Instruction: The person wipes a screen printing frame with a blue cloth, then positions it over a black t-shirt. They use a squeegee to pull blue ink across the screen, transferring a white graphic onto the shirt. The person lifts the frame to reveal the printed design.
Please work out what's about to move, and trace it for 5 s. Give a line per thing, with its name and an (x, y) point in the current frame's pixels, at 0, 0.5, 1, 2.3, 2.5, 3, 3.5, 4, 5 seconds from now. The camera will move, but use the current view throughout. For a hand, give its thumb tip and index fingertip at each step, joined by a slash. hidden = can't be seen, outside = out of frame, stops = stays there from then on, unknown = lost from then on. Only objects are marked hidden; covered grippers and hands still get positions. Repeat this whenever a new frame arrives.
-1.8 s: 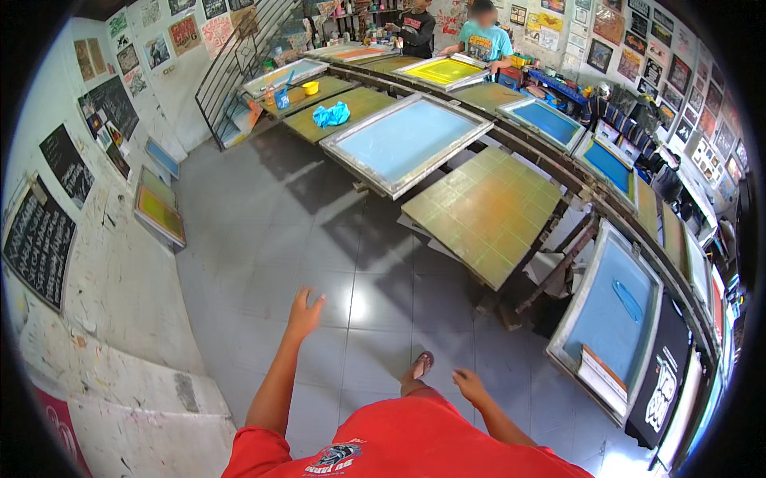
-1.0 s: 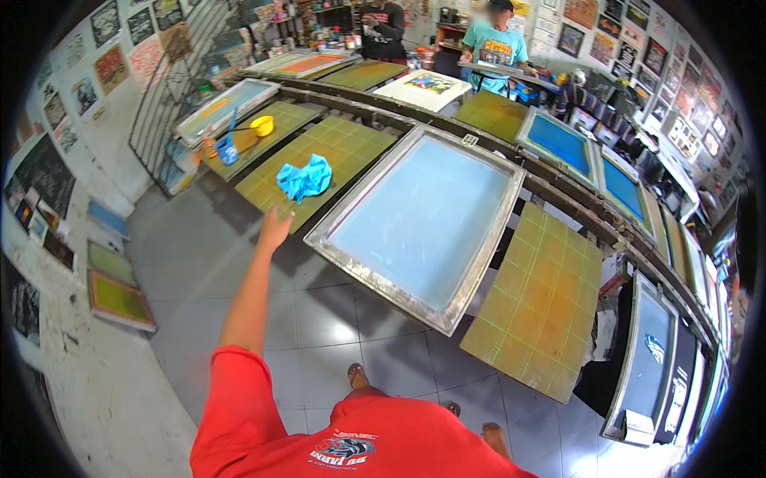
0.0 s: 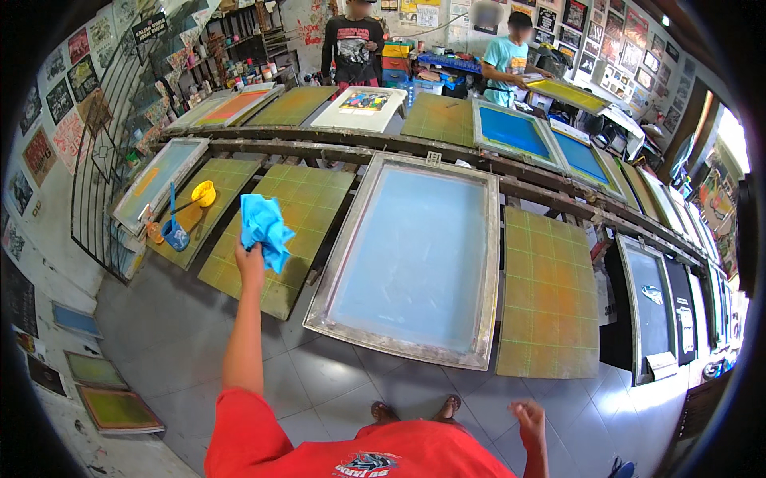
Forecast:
blue cloth: (266, 229) (416, 365) (448, 372) (501, 374) (524, 341) (485, 378) (537, 355) (521, 335) (515, 364)
left hand: (259, 239)/(251, 230) (439, 396)/(441, 373) (458, 376)/(462, 369) (500, 369)/(512, 334) (498, 363)/(500, 343) (491, 374)/(504, 339) (507, 341)/(508, 331) (535, 377)/(523, 311) (508, 390)/(523, 321)
right hand: (515, 408)/(512, 406) (427, 373)/(435, 351) (463, 387)/(461, 365) (500, 362)/(488, 355) (538, 335)/(527, 320) (490, 378)/(492, 361) (565, 339)/(544, 324) (507, 348)/(501, 334) (500, 376)/(493, 362)

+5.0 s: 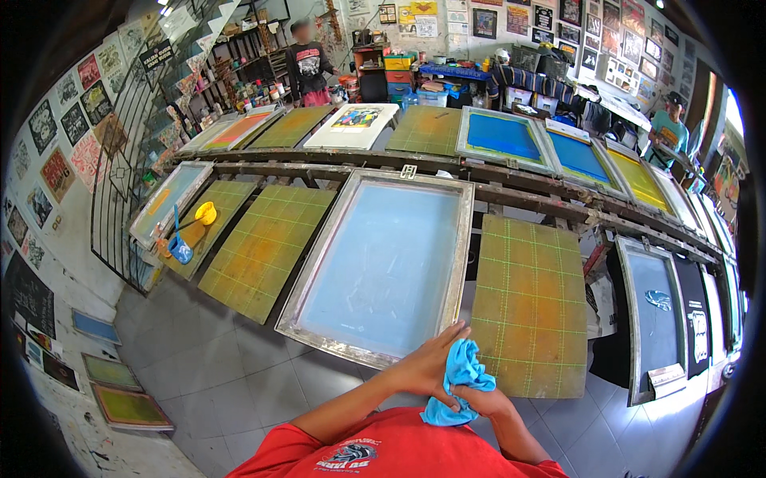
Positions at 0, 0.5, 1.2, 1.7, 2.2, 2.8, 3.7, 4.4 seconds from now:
blue cloth: (461, 380) (482, 352) (496, 354) (437, 370) (481, 353) (530, 317) (511, 328) (508, 320)
left hand: (452, 406)/(471, 335) (466, 391)/(475, 341) (457, 388)/(455, 337) (461, 394)/(474, 366) (437, 394)/(443, 356) (327, 397)/(335, 405) (309, 444)/(309, 448) (310, 436)/(311, 440)
right hand: (448, 391)/(445, 375) (468, 371)/(478, 348) (513, 344)/(497, 336) (438, 387)/(447, 360) (482, 349)/(476, 339) (538, 334)/(552, 313) (519, 339)/(539, 320) (521, 344)/(540, 326)

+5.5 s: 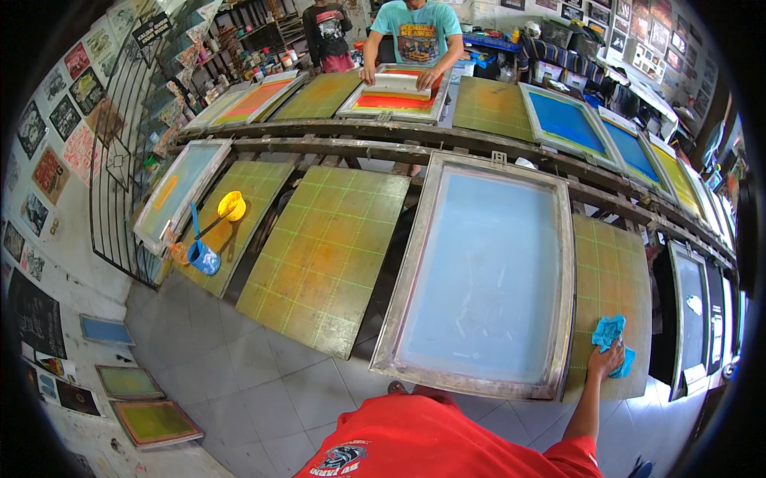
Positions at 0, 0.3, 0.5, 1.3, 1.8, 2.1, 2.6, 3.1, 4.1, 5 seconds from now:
clean pale blue screen frame: (485, 272) (485, 272) (485, 272) (485, 272) (485, 272) (485, 272) (483, 274) (378, 250) (345, 242) (345, 240)
left hand: (337, 428)/(335, 431) (338, 424)/(336, 428) (338, 422)/(337, 426) (339, 424)/(339, 428) (326, 408)/(327, 409) (363, 354)/(359, 337) (391, 307)/(379, 315) (281, 272)/(283, 283) (262, 262)/(261, 271) (265, 268)/(255, 266)

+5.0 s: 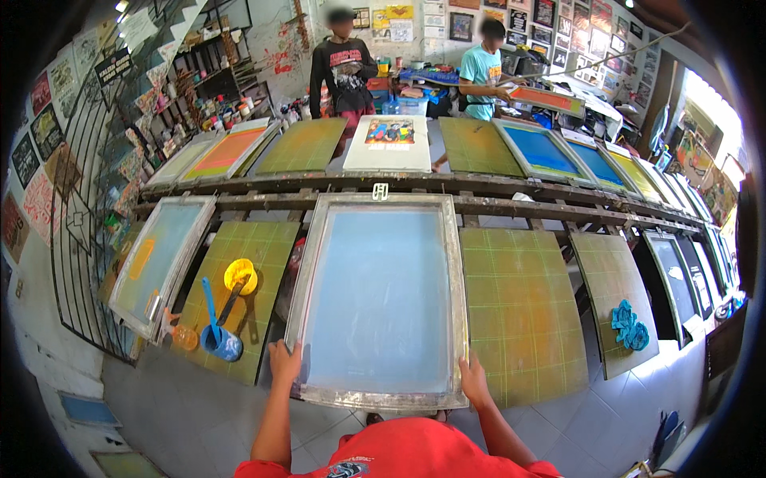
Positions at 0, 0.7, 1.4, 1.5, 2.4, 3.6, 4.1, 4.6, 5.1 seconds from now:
blue cloth: (628, 326) (628, 326) (628, 326) (628, 326) (628, 326) (625, 326) (628, 331) (645, 328) (648, 323)
left hand: (298, 343)/(281, 342) (293, 367)/(276, 360) (296, 372)/(273, 358) (301, 371)/(277, 354) (558, 426)/(568, 380) (614, 343)/(607, 317) (617, 334)/(614, 316) (639, 330)/(635, 327) (651, 332)/(638, 322)
right hand: (462, 359)/(468, 351) (516, 363)/(532, 350) (514, 366)/(536, 354) unknown

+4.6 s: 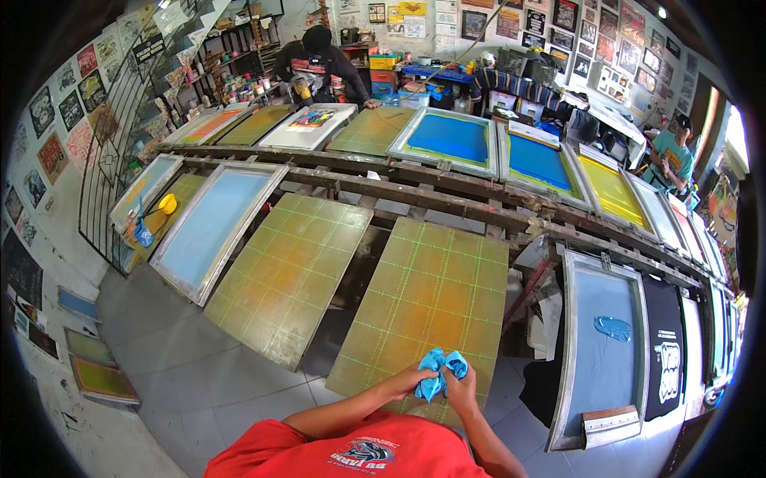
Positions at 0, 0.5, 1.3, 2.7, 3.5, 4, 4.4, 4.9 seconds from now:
blue cloth: (439, 372) (435, 364) (424, 372) (391, 326) (392, 340) stops
left hand: (436, 371)/(444, 366) (446, 385)/(444, 360) (431, 404)/(442, 376) (399, 341)/(390, 316) (546, 412)/(543, 379) (529, 405)/(525, 406) (534, 405)/(522, 403) (537, 405)/(524, 404)
right hand: (442, 367)/(443, 360) (434, 372)/(437, 356) (421, 378)/(424, 361) (431, 419)/(445, 391) outside (607, 467)/(623, 452) (617, 442)/(624, 426) (633, 421)/(634, 409)

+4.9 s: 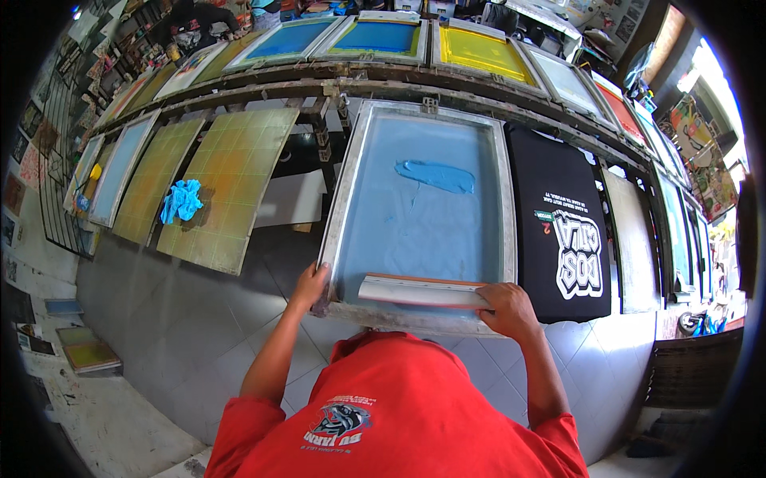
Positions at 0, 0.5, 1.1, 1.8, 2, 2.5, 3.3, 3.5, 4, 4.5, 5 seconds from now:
metal squeegee with orange blade: (429, 293) (457, 201) (429, 163) (427, 160) (430, 167) (429, 167) (434, 157) (433, 169) (436, 169) (433, 239) (424, 303)
left hand: (325, 263)/(325, 266) (327, 270)/(331, 272) (327, 276)/(328, 276) (324, 276)/(324, 275) (324, 275)/(324, 275) (332, 270)/(311, 252) (390, 159)/(393, 148) (390, 168)/(395, 158) (390, 169)/(393, 164) (379, 251)/(387, 231) (369, 311)/(376, 294)
right hand: (481, 311)/(480, 292) (511, 221)/(513, 212) (474, 177)/(475, 166) (467, 177)/(470, 163) (473, 180)/(473, 167) (472, 181)/(472, 169) (473, 173)/(473, 162) (470, 182)/(471, 171) (475, 185)/(475, 173) (479, 255)/(476, 241) (476, 314)/(474, 302)

